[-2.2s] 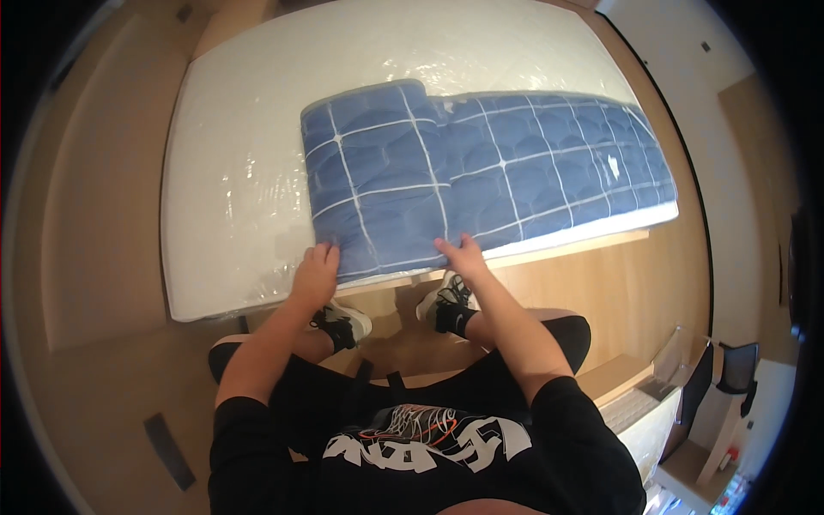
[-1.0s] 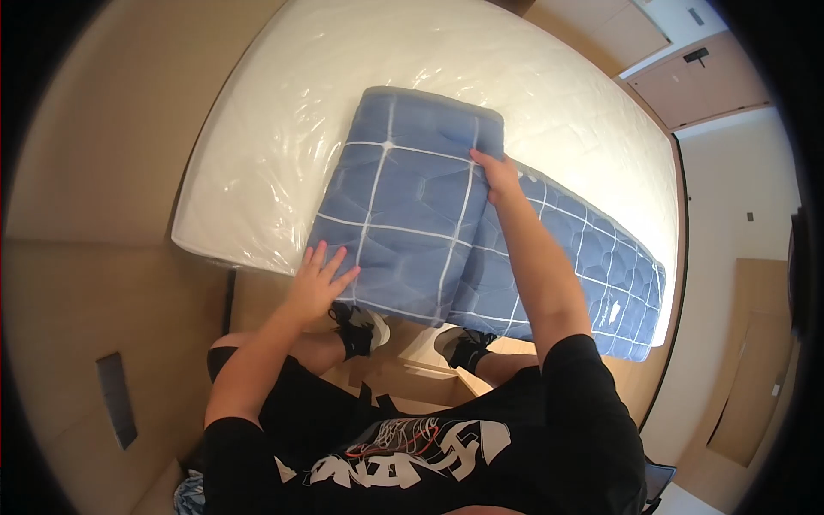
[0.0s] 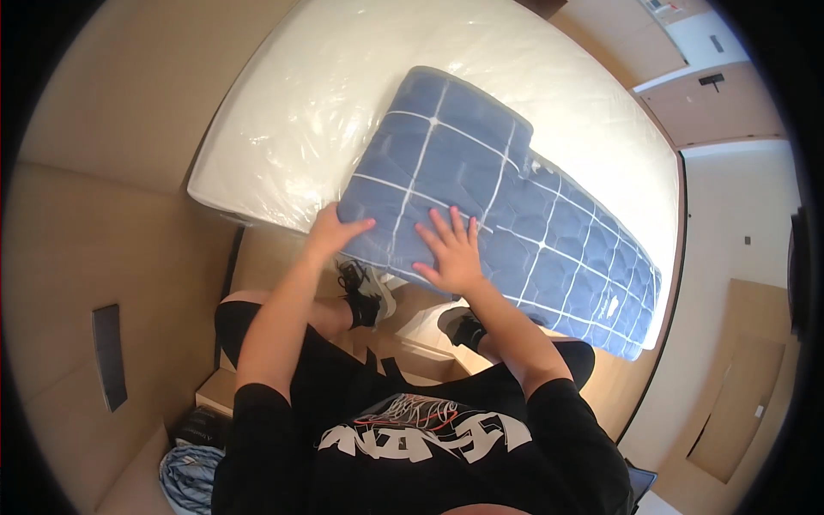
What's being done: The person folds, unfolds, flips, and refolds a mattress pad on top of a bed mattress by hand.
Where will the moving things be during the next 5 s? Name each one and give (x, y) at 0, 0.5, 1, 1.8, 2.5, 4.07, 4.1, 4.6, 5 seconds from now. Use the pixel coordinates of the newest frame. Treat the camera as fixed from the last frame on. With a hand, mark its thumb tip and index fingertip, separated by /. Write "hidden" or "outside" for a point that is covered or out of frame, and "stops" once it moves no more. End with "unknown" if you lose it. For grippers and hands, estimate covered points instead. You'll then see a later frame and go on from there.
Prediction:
blue checkered mattress pad: (502, 219) (502, 225) (502, 232) (522, 233) (497, 204) (515, 223) (514, 225) (544, 255) (566, 262)
left hand: (372, 222)/(346, 204) (358, 212)/(354, 204) (342, 246)/(372, 216) (416, 232)/(398, 188) (421, 258)/(407, 208) (384, 225)/(353, 192) (375, 223)/(344, 198) (346, 219)/(316, 201) (462, 274)/(456, 224)
right hand: (419, 265)/(426, 226) (437, 257)/(464, 222) (458, 288)/(459, 255) (450, 235)/(473, 202) (466, 117)/(480, 97) (464, 299)/(489, 267) (467, 305)/(494, 274) (610, 338)/(612, 335) (624, 345)/(615, 349)

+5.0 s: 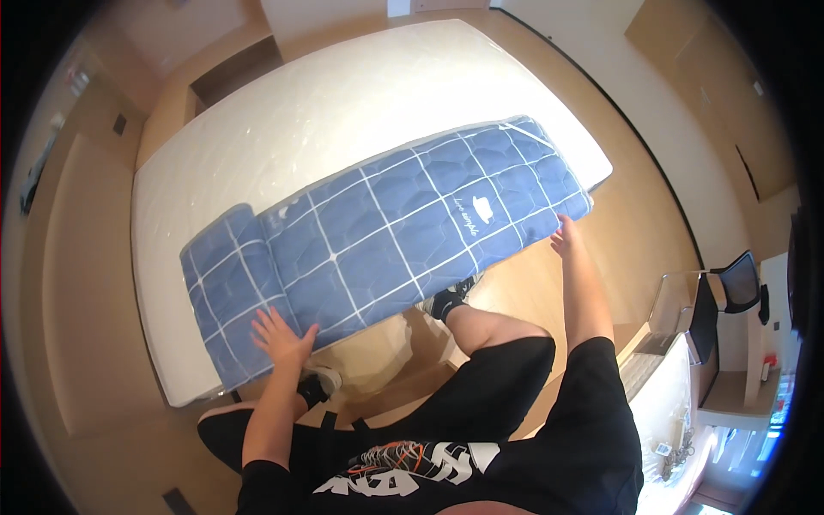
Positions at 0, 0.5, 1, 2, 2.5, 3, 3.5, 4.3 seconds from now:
blue checkered mattress pad: (380, 238) (380, 240) (373, 243) (415, 215) (433, 203) (423, 209) (374, 238) (353, 252)
left hand: (306, 332)/(267, 310) (319, 356)/(311, 323) (304, 338)/(303, 314) (409, 310)/(374, 270) unknown
right hand: (555, 214)/(560, 223) (538, 226)/(533, 228) (539, 213)/(539, 218) (556, 214)/(552, 214) (567, 203)/(564, 206) (520, 202)/(525, 187) (466, 294)/(462, 274) (427, 210)/(417, 190)

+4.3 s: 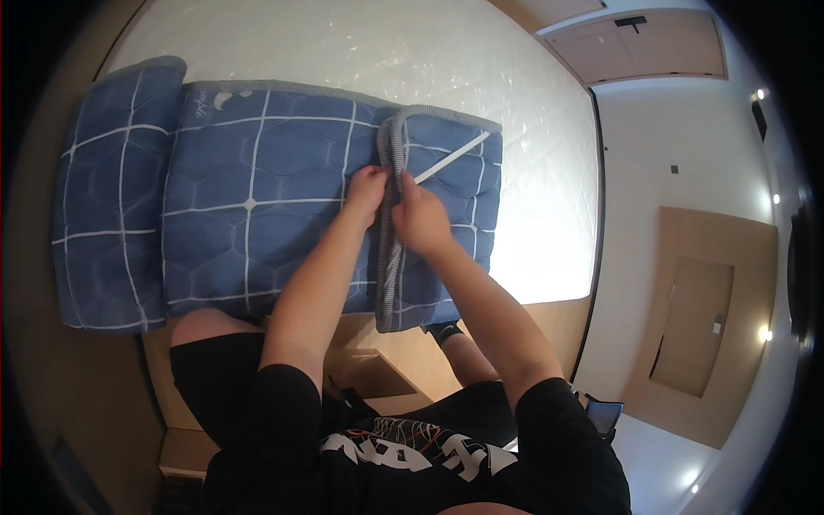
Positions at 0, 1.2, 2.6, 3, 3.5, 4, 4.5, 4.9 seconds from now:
blue checkered mattress pad: (277, 200) (344, 204) (323, 203) (310, 209) (188, 203) (194, 193) (250, 183) (264, 205)
left hand: (390, 167)/(395, 173) (354, 141)/(350, 143) (397, 236)/(390, 188) (389, 235)/(387, 187) (153, 258)/(175, 258) (201, 274)/(184, 252) (273, 241)/(244, 219) (259, 327)/(270, 298)
right hand: (403, 205)/(406, 173) (455, 306)/(450, 289) (463, 242)/(465, 233) (499, 258)/(488, 204) (235, 312)/(224, 264) (314, 309)/(325, 280) (429, 261)/(448, 236) (403, 308)/(404, 270)

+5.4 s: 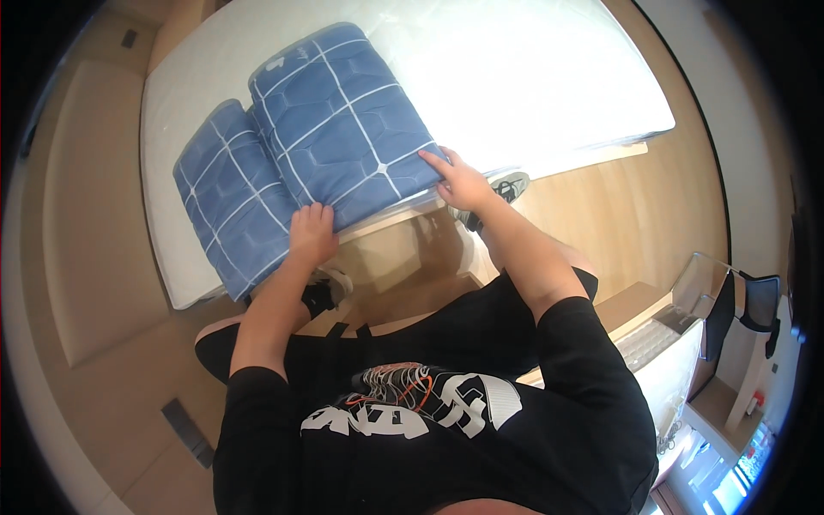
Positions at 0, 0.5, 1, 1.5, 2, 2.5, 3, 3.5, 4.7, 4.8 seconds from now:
blue checkered mattress pad: (309, 152) (308, 155) (312, 153) (301, 153) (291, 154) (309, 140) (314, 146) (287, 155) (262, 186) (263, 185)
left hand: (330, 229)/(330, 215) (324, 228)/(328, 220) (336, 210)/(307, 212) (335, 210)/(308, 203) (347, 123)/(314, 107) (298, 79)/(262, 83) (300, 87)/(265, 91) (294, 153)/(268, 131) (255, 282)/(233, 258) (250, 281)/(233, 260)
right hand: (444, 184)/(423, 153) (453, 172)/(424, 152) (421, 190)/(423, 193) (435, 179)/(434, 173) (372, 184)/(373, 148) (358, 198)/(361, 142) (330, 94)/(356, 55) (313, 233)/(302, 189) (321, 228)/(300, 219) (321, 228)/(303, 220)

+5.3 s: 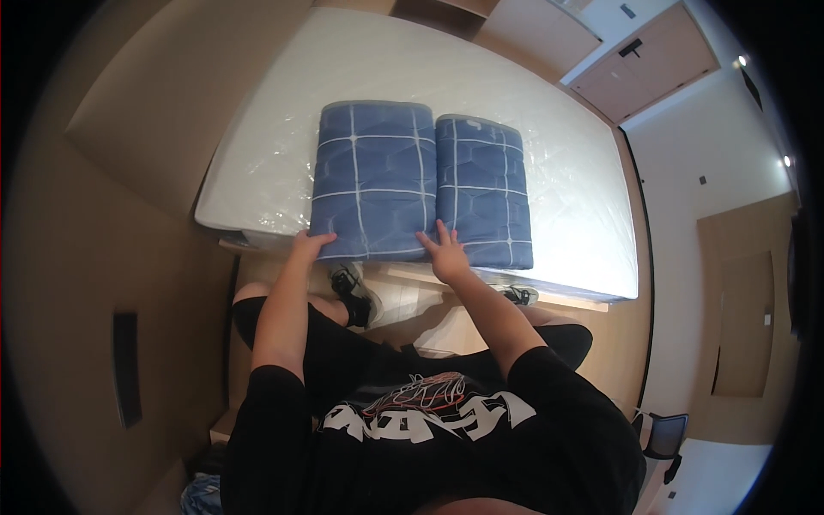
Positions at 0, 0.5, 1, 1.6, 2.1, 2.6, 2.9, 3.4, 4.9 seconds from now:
blue checkered mattress pad: (422, 187) (470, 177) (528, 165) (520, 175) (512, 181) (515, 188) (511, 162) (511, 173) (431, 166)
left hand: (333, 233)/(321, 226) (479, 211)/(450, 164) (555, 256)/(542, 206) (466, 241)/(492, 199) (432, 232)/(437, 185) (446, 251)/(426, 223) (440, 223)/(433, 216) (465, 239)/(423, 200) (393, 214)/(383, 211)
right hand: (438, 252)/(419, 234) (407, 269)/(415, 234) (522, 276)/(504, 264) (539, 231)/(525, 236) (542, 228)/(528, 240) (555, 198)/(540, 205) (521, 153)/(504, 166) (501, 110)/(490, 122) (422, 111)/(428, 126)

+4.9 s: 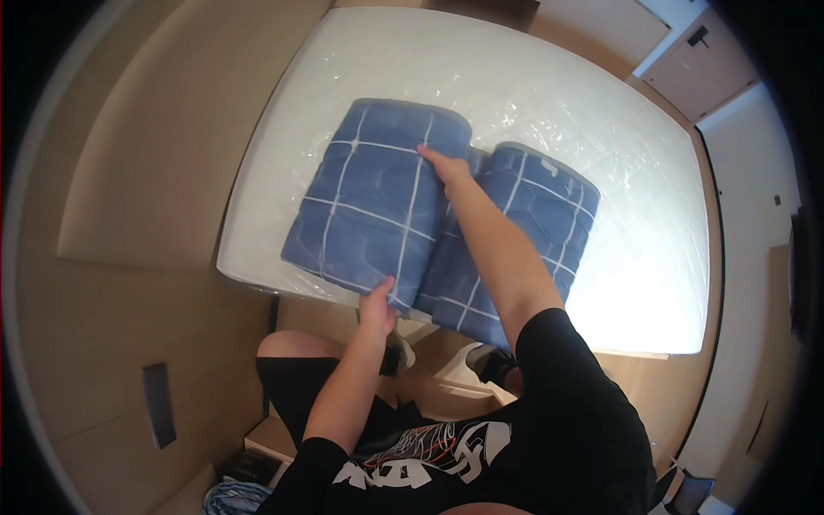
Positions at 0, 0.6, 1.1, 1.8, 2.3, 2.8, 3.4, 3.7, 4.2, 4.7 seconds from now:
blue checkered mattress pad: (438, 219) (438, 224) (435, 222) (438, 219) (446, 220) (520, 235) (531, 243) (510, 237) (506, 241) (518, 246)
left hand: (390, 278)/(385, 270) (334, 266)/(328, 257) (375, 269)/(330, 245) (397, 271)/(382, 232) (305, 220)/(298, 221) (496, 297)/(489, 235) (552, 348)/(560, 317) (444, 323)/(423, 288) (433, 305)/(427, 283) (418, 265)/(421, 259)
right hand: (422, 152)/(441, 162) (434, 169)/(439, 167) (425, 155)/(433, 151) (411, 161)/(439, 137) (369, 251)/(381, 209) (428, 291)/(418, 273) (563, 310)/(566, 300) (549, 241)/(550, 241) (561, 237)/(555, 237) (579, 242)/(573, 234)

